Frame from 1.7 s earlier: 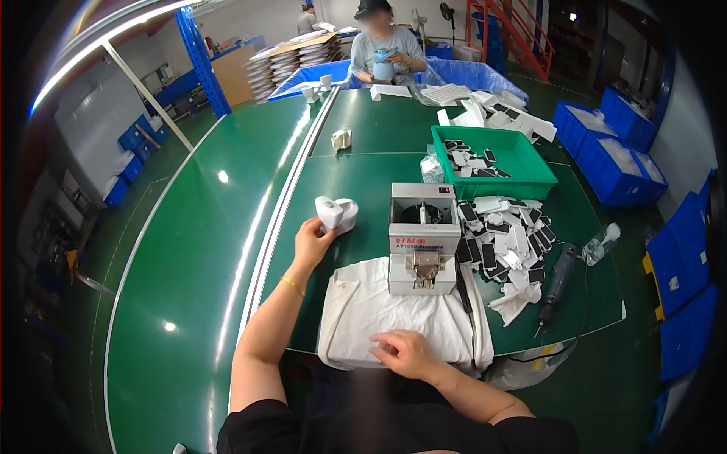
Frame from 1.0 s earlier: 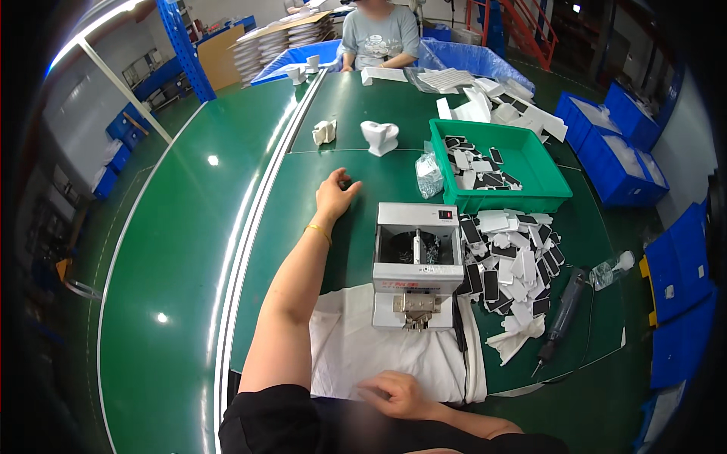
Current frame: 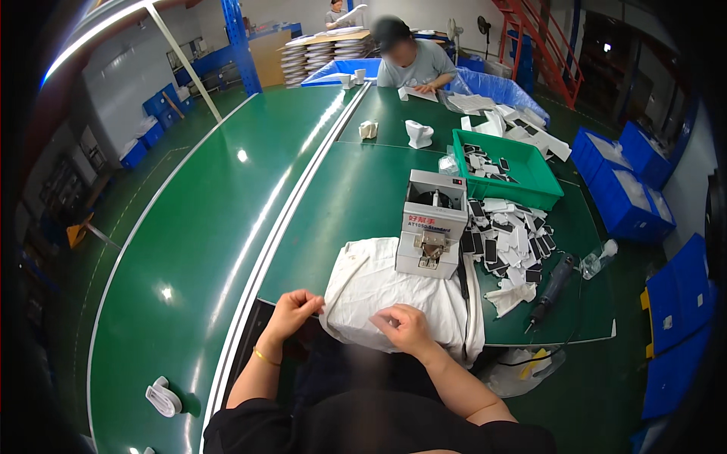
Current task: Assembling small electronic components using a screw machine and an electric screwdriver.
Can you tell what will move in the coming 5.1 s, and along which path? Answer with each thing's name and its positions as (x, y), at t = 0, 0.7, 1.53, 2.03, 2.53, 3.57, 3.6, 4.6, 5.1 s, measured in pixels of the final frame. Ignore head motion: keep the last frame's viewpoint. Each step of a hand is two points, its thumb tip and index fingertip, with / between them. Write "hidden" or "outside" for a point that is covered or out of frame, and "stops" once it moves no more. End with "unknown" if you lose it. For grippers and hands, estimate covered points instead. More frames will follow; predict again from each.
red thermos bottle: hidden hidden hidden hidden hidden hidden hidden (330, 155) (348, 116)
left hand: (320, 300)/(319, 307) (348, 347)/(329, 327) (342, 372)/(331, 364) (372, 337)/(362, 327) (328, 356)/(314, 347) (279, 362)/(251, 318) (273, 361)/(242, 315) (352, 186)/(332, 159) (363, 130)/(341, 120)
right hand: (373, 320)/(379, 319) (378, 319)/(383, 317) (402, 317)/(403, 317) (391, 338)/(395, 335) (386, 332)/(391, 332) (373, 339)/(373, 302) (358, 359)/(353, 307) (365, 296)/(377, 267) (371, 302)/(376, 287)

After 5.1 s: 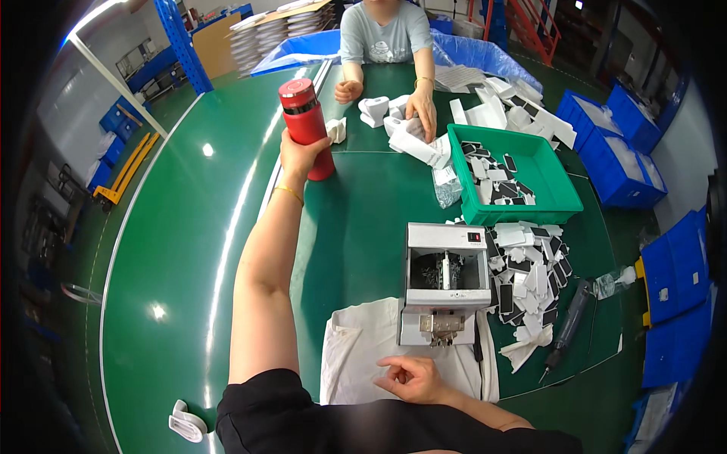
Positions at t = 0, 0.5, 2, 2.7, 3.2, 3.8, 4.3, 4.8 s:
red thermos bottle: (307, 129) (311, 110) (321, 120) (321, 120) (321, 120) hidden hidden hidden
white printed sticker sheet: (420, 148) (420, 148) (446, 156) (533, 254) (535, 243) (518, 273) stops
white miniature plastic toilet: hidden hidden (193, 401) (193, 401) (193, 401) (187, 357) (413, 404) (410, 404)
left hand: (330, 139)/(300, 127) (328, 118)/(302, 111) (419, 174)/(415, 153) (433, 367)/(437, 350) (345, 392)/(333, 367) (196, 362)/(173, 334) (398, 394)/(396, 358) (375, 398)/(387, 380)
right hand: (375, 382)/(379, 364) (378, 382)/(381, 364) (452, 350)/(454, 331) (556, 266)/(550, 250) (558, 235)/(557, 225) (569, 258)/(577, 244) (503, 307)/(516, 297) (491, 303)/(502, 294)

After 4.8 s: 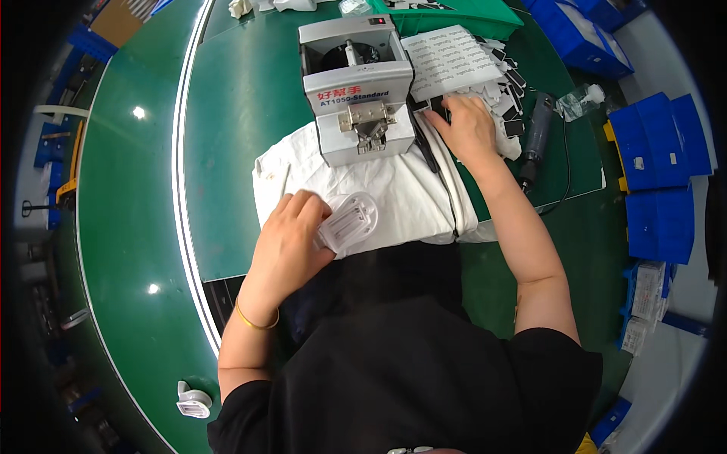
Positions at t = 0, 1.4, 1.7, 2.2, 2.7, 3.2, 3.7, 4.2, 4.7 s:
white miniature plastic toilet: (348, 222) (364, 216) (367, 214) (385, 221) (381, 233) (370, 232) (367, 243) stops
small white battery cover: (438, 110) (384, 223) (379, 224) (395, 234) (382, 234) (380, 237) (383, 248) stops
dark electric screwdriver: (536, 137) (536, 137) (536, 137) (536, 137) (536, 139) (503, 54) (412, 37) (448, 205) (435, 217)
left hand: (322, 243)/(323, 211) (390, 231)/(367, 175) (391, 229)/(360, 173) (392, 233)/(359, 167) (395, 268)/(353, 186) (390, 268)/(386, 214) (389, 270)/(391, 227) stops
right hand: (434, 116)/(444, 104) (396, 207)/(388, 186) (389, 212)/(387, 168) (397, 221)/(396, 165) (526, 124)/(541, 123) (472, 59)/(492, 10) (355, 52)/outside (388, 205)/(402, 115) (373, 217)/(407, 152)

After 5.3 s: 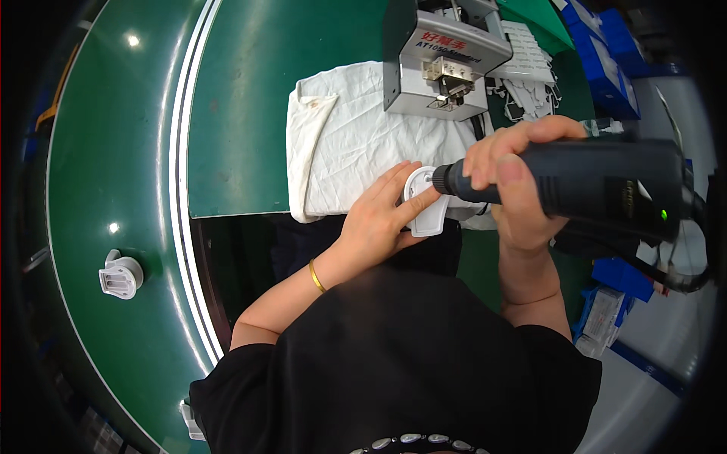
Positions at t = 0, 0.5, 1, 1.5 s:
white miniature plastic toilet: (426, 201) (414, 195) (397, 199) (451, 184)
dark electric screwdriver: (562, 182) (576, 157) (555, 155) (574, 130)
left hand: (419, 230)/(439, 191) (402, 228)/(427, 216) (382, 232)/(380, 163) (440, 204)/(451, 129)
right hand: (499, 163)/(530, 111) (575, 133)/(575, 136) (568, 122)/(572, 128) (536, 70)/(539, 72)

